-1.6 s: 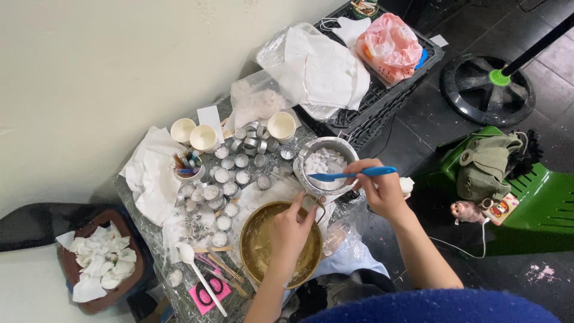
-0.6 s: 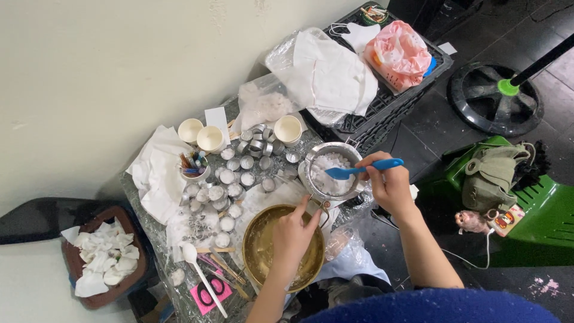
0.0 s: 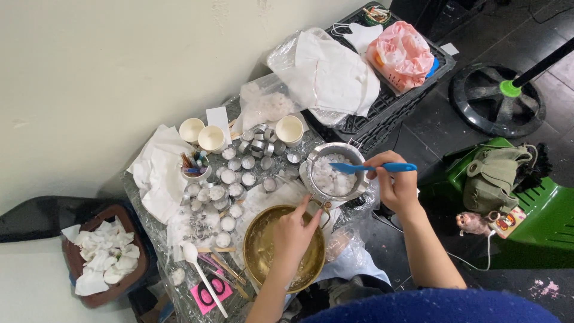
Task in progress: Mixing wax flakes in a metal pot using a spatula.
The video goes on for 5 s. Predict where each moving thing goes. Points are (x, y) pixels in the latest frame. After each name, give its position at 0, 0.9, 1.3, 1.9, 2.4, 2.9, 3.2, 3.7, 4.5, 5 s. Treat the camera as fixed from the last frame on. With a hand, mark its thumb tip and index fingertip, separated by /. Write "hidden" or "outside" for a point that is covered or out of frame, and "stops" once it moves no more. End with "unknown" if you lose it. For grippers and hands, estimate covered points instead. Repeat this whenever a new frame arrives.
blue spatula: (372, 168) (353, 164) (353, 167) (342, 168) (358, 164) (374, 178) (378, 166) (357, 170) (370, 163) (358, 162)
right hand: (380, 165)/(373, 165) (355, 161)/(355, 162) (354, 162)/(350, 164) (340, 162)/(340, 163) (359, 157)/(356, 158) (377, 174)/(373, 173) (379, 162)/(375, 164) (356, 169)/(355, 169) (375, 157)/(368, 160) (357, 157)/(357, 157)

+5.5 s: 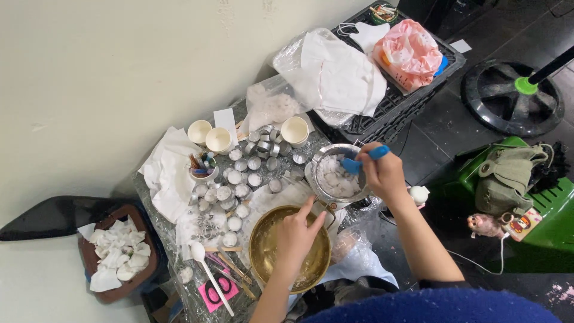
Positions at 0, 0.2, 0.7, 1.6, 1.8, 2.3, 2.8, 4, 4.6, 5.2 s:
blue spatula: (365, 159) (367, 166) (382, 161) (357, 173) (380, 163) (355, 173) (364, 162) (384, 174) (401, 178) (408, 187)
round brass pan: (290, 249) (290, 249) (290, 249) (290, 249) (290, 249) (290, 249) (290, 249) (290, 249) (295, 255) (286, 237)
left hand: (325, 214)/(314, 196) (325, 213)/(314, 197) (325, 214)/(314, 196) (325, 213)/(315, 196) (325, 213)/(314, 196) (324, 213)/(314, 196) (324, 214)/(313, 197) (329, 218)/(313, 197) (308, 299)/(273, 251) (306, 277)/(265, 237)
right hand: (364, 152)/(362, 154) (365, 159)/(360, 164) (384, 154)/(377, 157) (358, 169)/(350, 173) (385, 154)/(375, 158) (356, 172)/(351, 172) (362, 160)/(357, 161) (389, 167)/(381, 167) (407, 176)/(402, 172) (417, 188)/(417, 179)

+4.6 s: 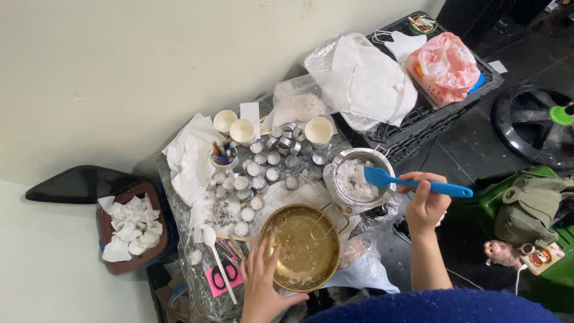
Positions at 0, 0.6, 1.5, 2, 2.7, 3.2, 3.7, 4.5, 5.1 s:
blue spatula: (416, 184) (423, 193) (406, 179) (383, 183) (394, 182) (403, 182) (417, 181) (404, 188) (409, 185)
round brass pan: (300, 248) (293, 229) stops
left hand: (307, 293)/(278, 241) (307, 271)/(272, 226) (343, 226)/(335, 202) stops
right hand: (423, 182)/(419, 178) (433, 194)/(434, 186) (409, 169)/(403, 172) (382, 175)/(378, 179) (394, 173)/(391, 177) (406, 172)/(399, 175) (426, 168)/(417, 173) (404, 180)/(401, 181) (413, 177)/(407, 177)

